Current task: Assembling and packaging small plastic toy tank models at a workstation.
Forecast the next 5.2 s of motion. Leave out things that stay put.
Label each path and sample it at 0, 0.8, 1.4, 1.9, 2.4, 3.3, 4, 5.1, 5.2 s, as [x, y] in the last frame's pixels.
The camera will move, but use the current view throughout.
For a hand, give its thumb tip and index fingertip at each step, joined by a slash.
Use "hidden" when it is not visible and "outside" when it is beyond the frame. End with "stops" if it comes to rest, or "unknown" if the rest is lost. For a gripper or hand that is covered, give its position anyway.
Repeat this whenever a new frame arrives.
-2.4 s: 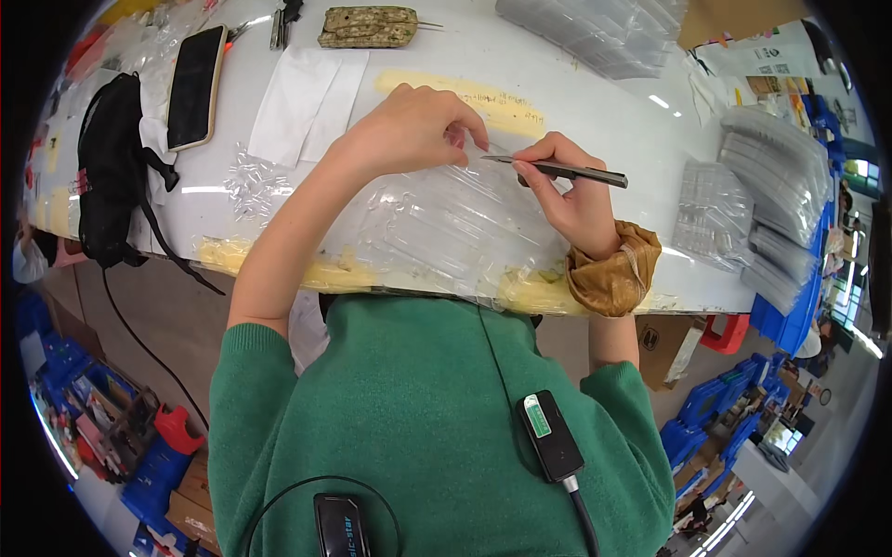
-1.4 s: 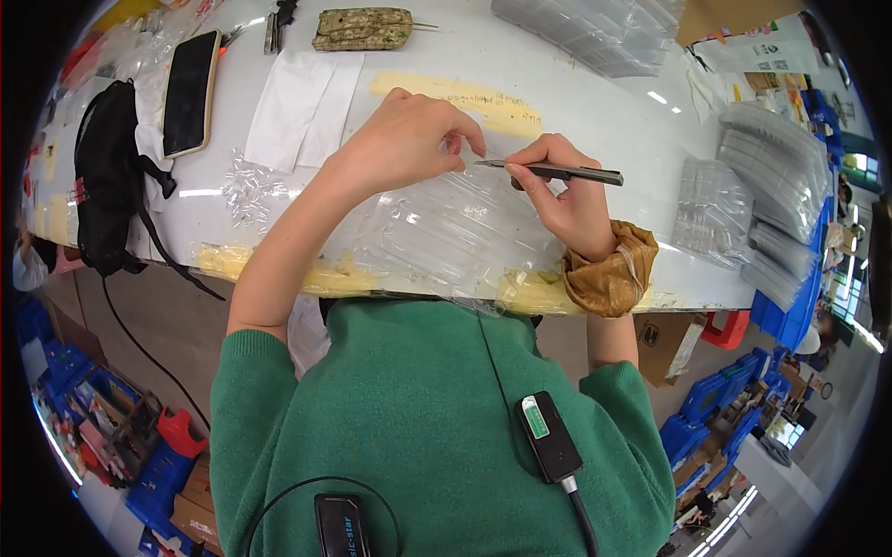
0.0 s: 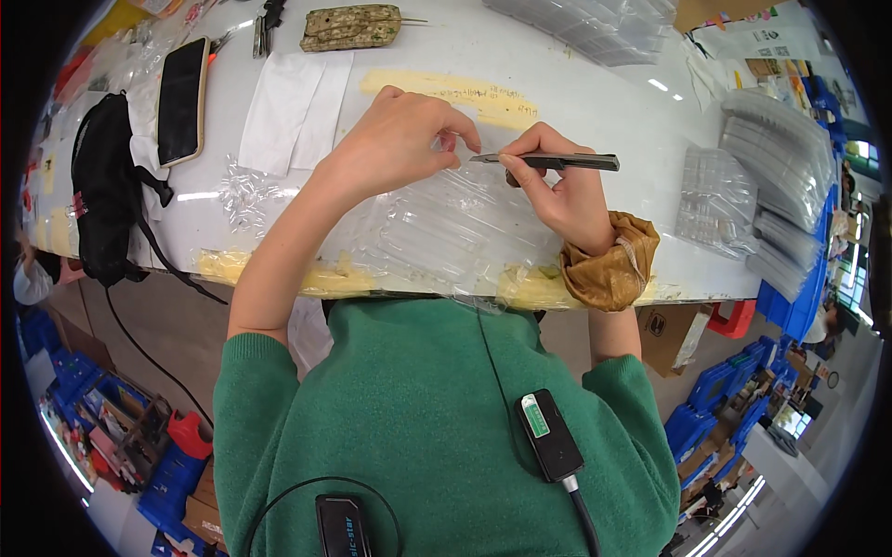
utility knife: [548, 162] [541, 164] [535, 177] [538, 177] [547, 183] [538, 177] [535, 166] [632, 122] [618, 104]
clear plastic clamshell tray: [446, 227] [442, 226] [442, 228] [443, 229] [445, 228] [482, 207] [485, 213] [444, 189] [437, 200]
left hand: [442, 159]/[461, 150] [438, 158]/[462, 148] [439, 159]/[461, 148] [438, 160]/[460, 149] [443, 157]/[462, 157] [471, 137]/[495, 124] [456, 145]/[496, 125] [420, 217]/[452, 217] [428, 242]/[453, 242]
right hand: [504, 167]/[506, 166] [501, 169]/[501, 169] [504, 175]/[505, 176] [507, 177]/[510, 178] [510, 178]/[511, 178] [499, 171]/[516, 161] [499, 152]/[514, 150] [613, 97]/[629, 101] [598, 81]/[610, 81]

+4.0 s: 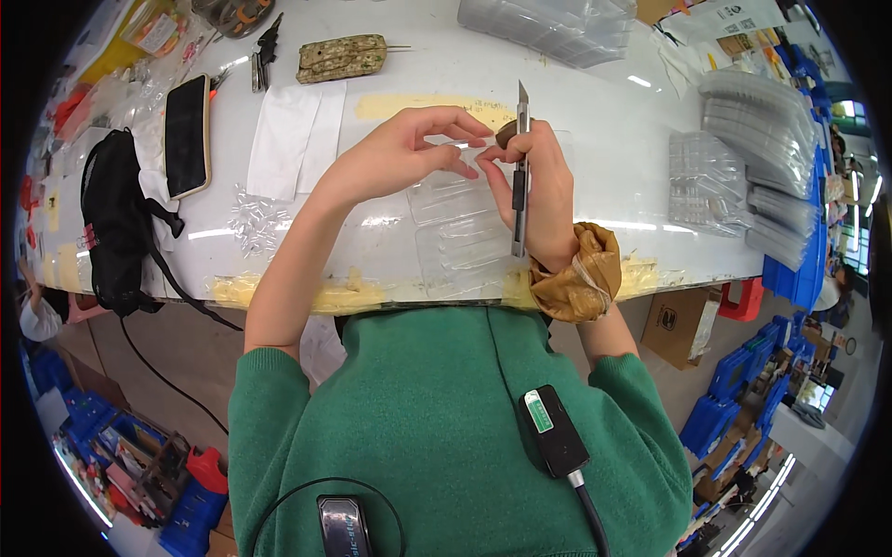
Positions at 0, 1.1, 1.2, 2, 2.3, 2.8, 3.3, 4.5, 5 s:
utility knife: [521, 170] [607, 116] [591, 102] [398, 63] [383, 54] [510, 197] [526, 191] stops
clear plastic clamshell tray: [481, 220] [439, 199] [434, 212] [446, 232] stops
camouflage toy tank: [343, 57] [343, 57] [343, 57] [343, 57] [339, 57] [441, 193] stops
left hand: [447, 160]/[482, 137] [420, 228]/[449, 223] [430, 252]/[453, 249] [446, 288]/[460, 276] [447, 290]/[461, 276] [445, 289]/[463, 282] [431, 256]/[438, 223] [421, 230]/[429, 194] [424, 225]/[429, 186]
right hand: [487, 162]/[500, 157] [587, 96]/[601, 97] [570, 83]/[580, 81] [361, 87]/[373, 58] [368, 72]/[373, 44] [476, 218]/[494, 190] [488, 247]/[503, 191] [486, 240]/[497, 190] [487, 237]/[502, 190]

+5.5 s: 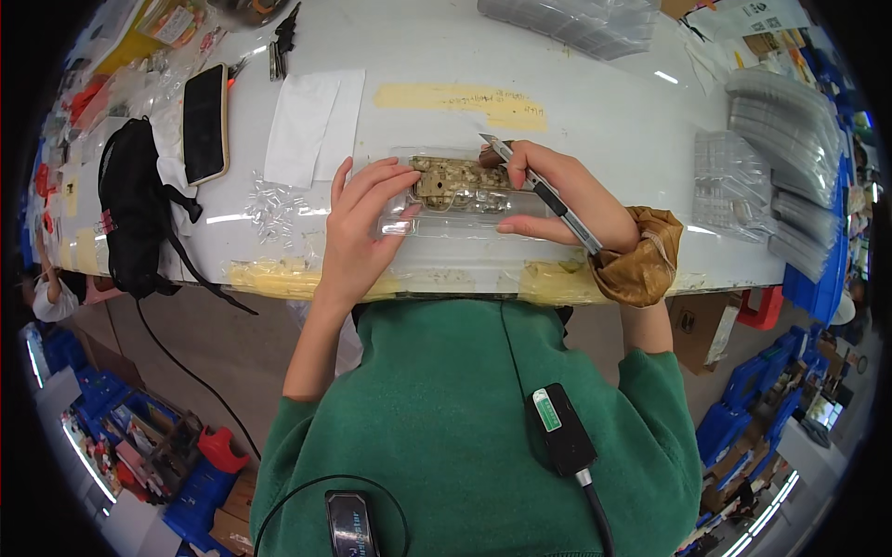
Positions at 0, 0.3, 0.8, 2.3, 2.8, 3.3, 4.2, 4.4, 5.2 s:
utility knife: [544, 192] [543, 193] [544, 182] [519, 143] [522, 83] [649, 132] [540, 174] [531, 174] [524, 168]
clear plastic clamshell tray: [460, 217] [460, 218] [460, 215] [446, 210] [376, 139] [430, 208] [457, 224] stops
camouflage toy tank: [460, 184] [460, 183] [460, 181] [460, 132] [469, 77] [504, 96] stops
left hand: [411, 218]/[418, 179] [408, 213]/[420, 173] [391, 207]/[425, 154] [403, 250]/[402, 239] [300, 183]/[320, 159] [363, 193]/[386, 158] [418, 184]/[432, 162] stops
right hand: [502, 229]/[521, 189] [502, 230]/[523, 189] [498, 229]/[524, 181] [489, 164]/[497, 129] [493, 100]/[503, 68] [615, 106]/[612, 85] [491, 167]/[487, 162] [480, 169]/[478, 165] [471, 167]/[469, 164]

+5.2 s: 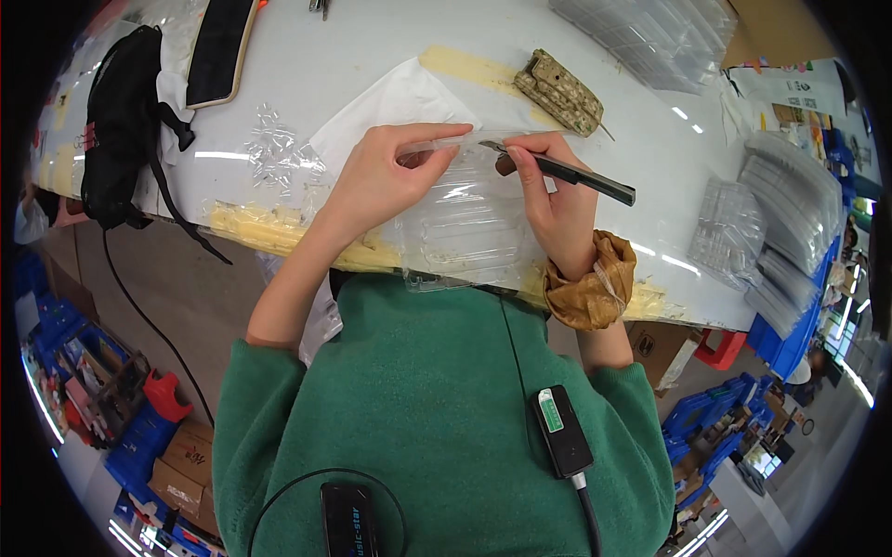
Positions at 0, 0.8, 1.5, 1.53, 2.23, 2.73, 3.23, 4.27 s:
utility knife: [560, 170] [547, 172] [536, 173] [538, 172] [563, 210] [577, 220] [563, 210] [544, 231]
clear plastic clamshell tray: [477, 207] [477, 209] [470, 209] [471, 210] [484, 226] [487, 226] [478, 223] [477, 227]
right hand: [507, 154]/[506, 151] [497, 157]/[501, 155] [497, 156]/[502, 159] [497, 157]/[502, 159] [509, 173]/[510, 183] [523, 188]/[523, 192] [514, 195]/[511, 193] [497, 203]/[499, 205]

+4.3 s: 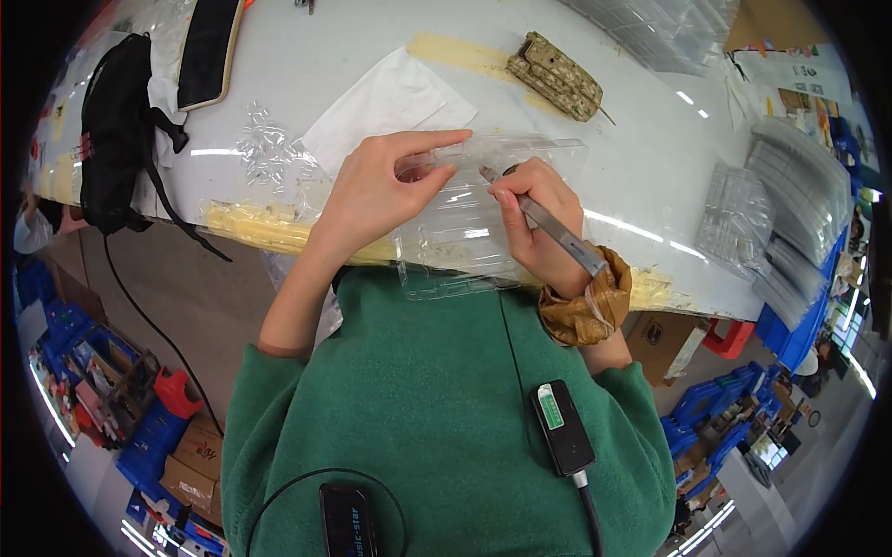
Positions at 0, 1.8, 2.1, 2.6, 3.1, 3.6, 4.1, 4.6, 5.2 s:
utility knife: [542, 219] [545, 176] [530, 201] [647, 202] [596, 175] [593, 168] [600, 158] [706, 184] [757, 199]
clear plastic clamshell tray: [474, 216] [478, 209] [478, 209] [482, 211] [477, 213] [480, 207] [474, 205] [479, 214] [453, 72]
left hand: [433, 176]/[452, 143] [437, 176]/[460, 142] [437, 174]/[460, 140] [449, 157]/[461, 139] [483, 140]/[475, 142] [494, 124]/[477, 141] [498, 133]/[480, 144] [497, 145]/[505, 143] [425, 168]/[489, 201]
right hand: [492, 191]/[494, 193] [496, 168]/[497, 165] [491, 175]/[492, 169] [599, 186]/[599, 181] [551, 168]/[558, 163] [541, 167]/[552, 163] [550, 153]/[563, 156] [701, 169]/[687, 156] [764, 197]/[752, 169]

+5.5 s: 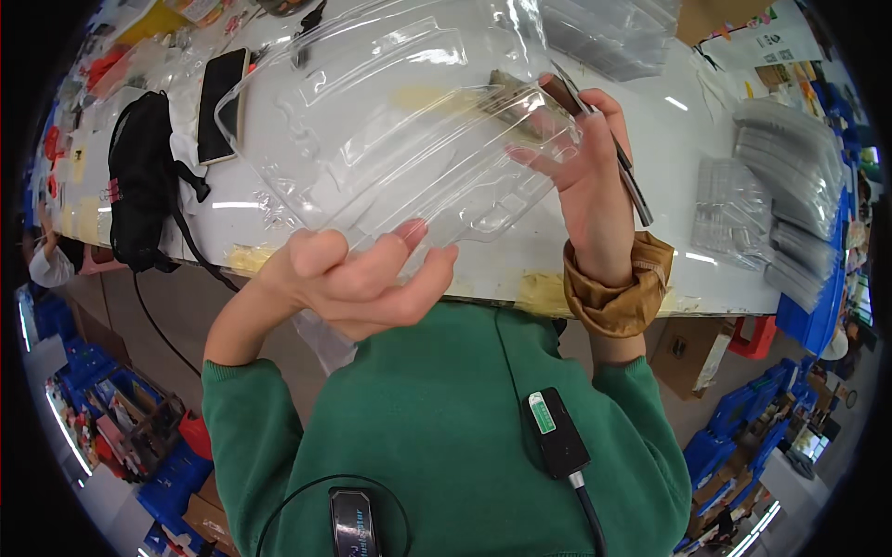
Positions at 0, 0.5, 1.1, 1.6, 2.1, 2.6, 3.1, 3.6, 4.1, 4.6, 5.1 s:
utility knife: [606, 142] [615, 156] [529, 267] [527, 295] [521, 287] [513, 283] [517, 250] [508, 279] [522, 265] [616, 185] [629, 185]
clear plastic clamshell tray: [397, 123] [433, 129] [437, 170] [469, 205] [480, 212] [469, 198] [443, 167] [472, 204] [471, 205] [349, 130] [459, 118]
left hand: [386, 225]/[439, 251] [330, 236]/[350, 99] [391, 229]/[392, 189] [401, 237]/[413, 198] [410, 226]/[422, 200] [401, 211]/[412, 187] [366, 211]/[385, 177] [386, 240]/[410, 195] [402, 233]/[411, 202] [332, 179]/[347, 153] [442, 177]/[472, 140]
right hand: [576, 120]/[581, 95] [567, 134]/[601, 95] [494, 259]/[487, 230] [490, 269]/[465, 255] [494, 266]/[467, 249] [495, 259]/[461, 250] [470, 240]/[458, 227] [473, 260]/[455, 242] [478, 246]/[465, 234] [560, 161]/[593, 138] [580, 173]/[595, 141]

